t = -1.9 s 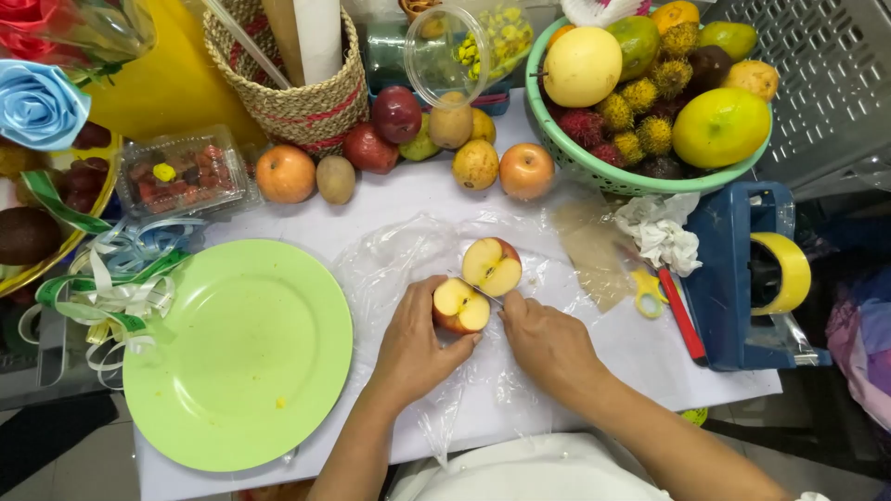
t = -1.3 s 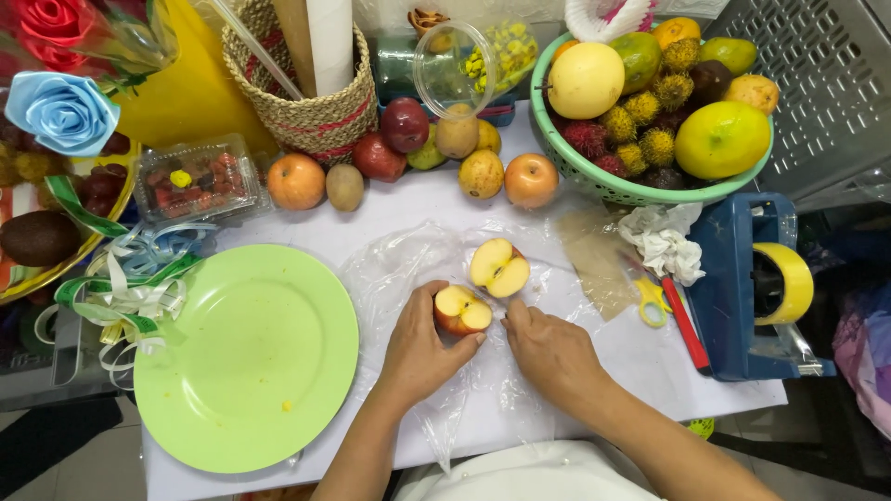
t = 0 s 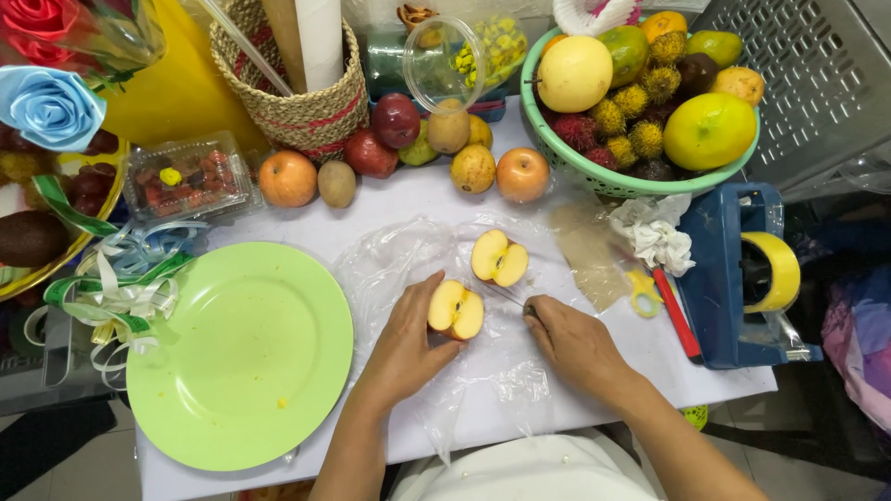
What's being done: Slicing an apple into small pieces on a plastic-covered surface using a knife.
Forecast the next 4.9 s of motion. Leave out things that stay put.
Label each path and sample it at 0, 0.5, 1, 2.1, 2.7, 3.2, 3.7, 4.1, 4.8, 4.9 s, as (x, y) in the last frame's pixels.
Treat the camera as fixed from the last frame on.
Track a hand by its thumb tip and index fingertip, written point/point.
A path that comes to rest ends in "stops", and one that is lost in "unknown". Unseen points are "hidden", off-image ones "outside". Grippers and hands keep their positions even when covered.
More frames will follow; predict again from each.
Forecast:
small kitchen knife: (515, 299) (521, 295) (498, 312) (492, 323) (491, 323) (489, 321) stops
red apple half: (455, 309) (458, 315) (456, 304) (456, 300) (455, 299) (455, 297) (455, 296) (455, 295) stops
left hand: (458, 348)/(441, 273) (454, 349)/(446, 280) (478, 337)/(438, 288) (477, 321)/(444, 297) (473, 318)/(443, 299) (473, 317)/(444, 294) (471, 317)/(441, 290) (471, 315)/(442, 291) (472, 305)/(442, 285) (469, 308)/(441, 280)
right hand: (529, 318)/(533, 319) (536, 316)/(537, 315) (514, 339)/(514, 327) (511, 346)/(513, 340) (508, 347)/(517, 343) (502, 342)/(517, 347) (501, 338)/(516, 343) (493, 333)/(508, 338) (488, 328)/(503, 331) (487, 329)/(501, 330)

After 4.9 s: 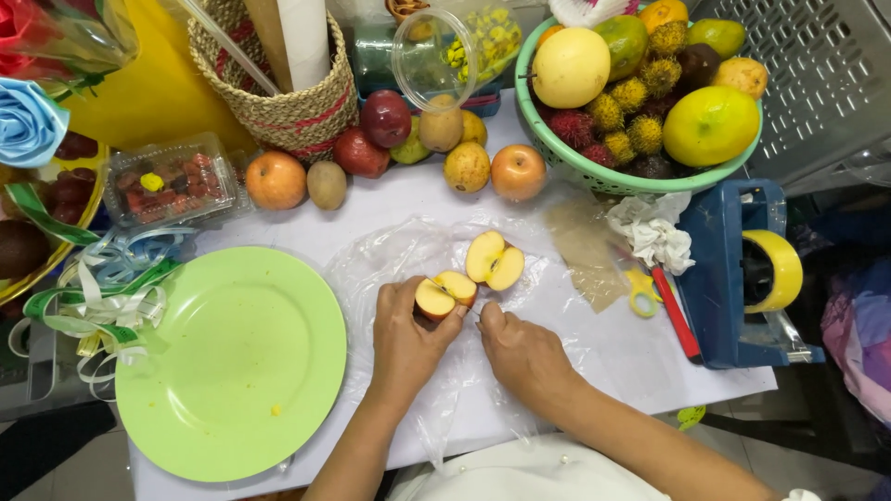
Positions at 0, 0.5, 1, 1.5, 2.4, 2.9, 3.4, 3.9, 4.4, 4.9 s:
small kitchen knife: (479, 323) (471, 319) (465, 313) (460, 307) (463, 314) (465, 313) (458, 295) (461, 292) (471, 304) (483, 315)
red apple half: (444, 294) (436, 291) (431, 285) (427, 281) (427, 282) (429, 282) (422, 284) (429, 300) (436, 311) (438, 310)
apple wedge: hidden hidden hidden hidden hidden hidden (452, 277) (481, 293) stops
left hand: (463, 312)/(434, 283) (450, 298)/(417, 285) (438, 289)/(414, 290) (433, 279)/(408, 292) (423, 274)/(407, 292) (427, 275)/(410, 294) (430, 277)/(410, 294) (447, 323)/(419, 275) (447, 336)/(418, 284) (456, 331)/(416, 290)
right hand: (483, 332)/(497, 332) (476, 320)/(488, 324) (466, 313)/(477, 318) (464, 309)/(477, 314) (468, 314)/(478, 321) (468, 313)/(478, 316) (474, 316)/(482, 315) (478, 311)/(487, 317) (480, 319)/(497, 328) (491, 334)/(506, 346)

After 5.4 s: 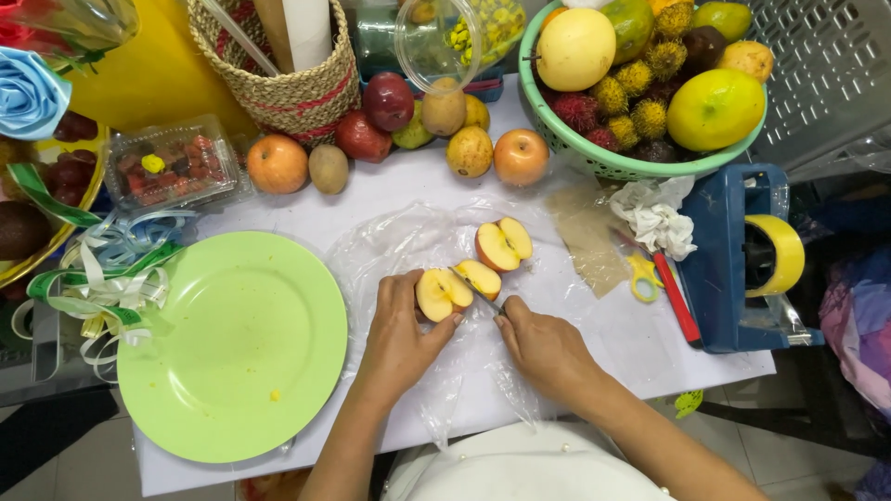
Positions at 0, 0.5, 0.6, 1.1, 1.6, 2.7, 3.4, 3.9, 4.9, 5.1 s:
small kitchen knife: (487, 302) (478, 308) (478, 309) (475, 312) (472, 317) (462, 310) (458, 299) (461, 296) (470, 314) (469, 313)
red apple half: (443, 294) (437, 290) (436, 290) (434, 288) (434, 289) (430, 285) (420, 285) (417, 287) (428, 294) (426, 293)
left hand: (457, 319)/(418, 274) (454, 308)/(413, 273) (454, 307)/(414, 273) (449, 306)/(418, 277) (448, 305)/(411, 279) (439, 294)/(406, 278) (435, 286)/(406, 277) (422, 295)/(404, 272) (452, 315)/(408, 277) (451, 315)/(408, 278)
right hand: (500, 317)/(512, 332) (493, 326)/(504, 336) (490, 331)/(503, 336) (489, 331)/(504, 331) (478, 320)/(489, 326) (468, 310)/(481, 316) (473, 315)/(483, 320) (473, 308)/(489, 317) (484, 335)/(502, 334) (482, 334)/(501, 334)

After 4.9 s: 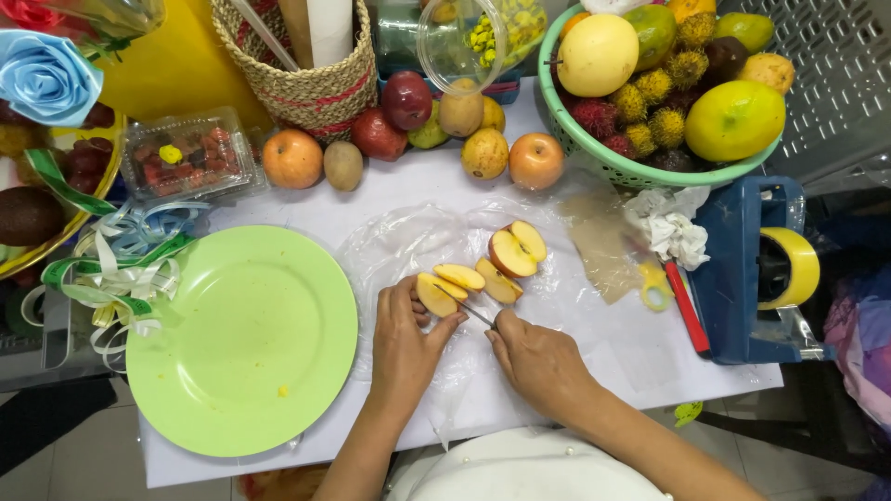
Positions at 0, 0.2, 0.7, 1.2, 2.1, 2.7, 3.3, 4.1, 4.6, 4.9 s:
small kitchen knife: (479, 316) (478, 315) (476, 315) (468, 308) (458, 303) stops
left hand: (462, 317)/(420, 277) (461, 317)/(419, 279) (461, 318)/(420, 279) (460, 317)/(419, 279) (457, 313)/(414, 283) (449, 303)/(413, 281) (447, 301)/(412, 279) (447, 299)/(412, 280) (459, 311)/(420, 279) (454, 313)/(417, 273)
right hand: (492, 338)/(510, 338) (490, 337)/(509, 338) (488, 337)/(507, 333) (477, 329)/(496, 330) (472, 320)/(484, 325) (463, 318)/(477, 324) (462, 317)/(475, 323) (460, 318)/(472, 323) (476, 322)/(472, 321) (462, 317)/(474, 319)

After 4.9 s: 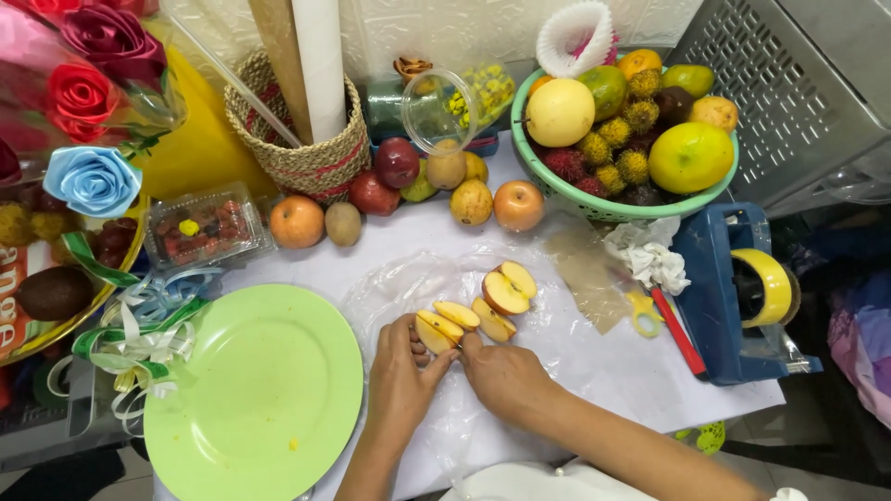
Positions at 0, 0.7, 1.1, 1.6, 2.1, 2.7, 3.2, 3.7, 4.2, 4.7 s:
small kitchen knife: (454, 344) (460, 350) (464, 351) (477, 357) (543, 297) (539, 289) (540, 275) (539, 299) (532, 300) (528, 297)
left hand: (455, 354)/(418, 319) (455, 352)/(418, 320) (450, 352)/(413, 319) (445, 350)/(407, 318) (457, 355)/(411, 316) (530, 329)/(488, 274) (522, 318)/(491, 268) (516, 308)/(485, 272) (517, 303)/(483, 265) (517, 300)/(484, 268)
right hand: (464, 358)/(475, 359) (494, 373)/(486, 366) (499, 375)/(495, 373) (493, 377)/(511, 378) (553, 322)/(565, 337) (556, 307)/(550, 295) (556, 292)/(553, 282) (552, 320)/(555, 317) (544, 319)/(548, 319) (539, 318)/(547, 322)

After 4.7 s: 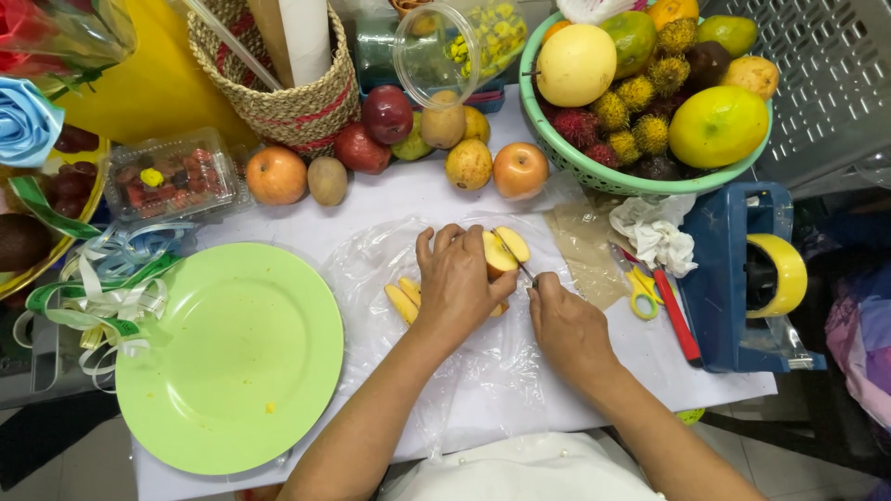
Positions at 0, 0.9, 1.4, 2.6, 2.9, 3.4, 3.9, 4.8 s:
small kitchen knife: (523, 269) (516, 263) (519, 264) (509, 258) (508, 255) (504, 258) (509, 263) (514, 257)
red apple half: (503, 252) (500, 247) (504, 246) (487, 242) (487, 240) (477, 247) stops
left hand: (512, 272)/(479, 236) (511, 267)/(479, 229) (511, 269)/(484, 228) (497, 260)/(471, 225) (493, 249)/(470, 227) (493, 270)/(470, 233) (492, 271)/(467, 228) (486, 274)/(463, 228)
right hand: (533, 292)/(541, 296) (525, 281)/(536, 290) (524, 279)/(535, 289) (513, 274)/(527, 282) (512, 270)/(525, 278) (511, 275)/(525, 281) (520, 284)/(535, 292) (529, 282)/(542, 288)

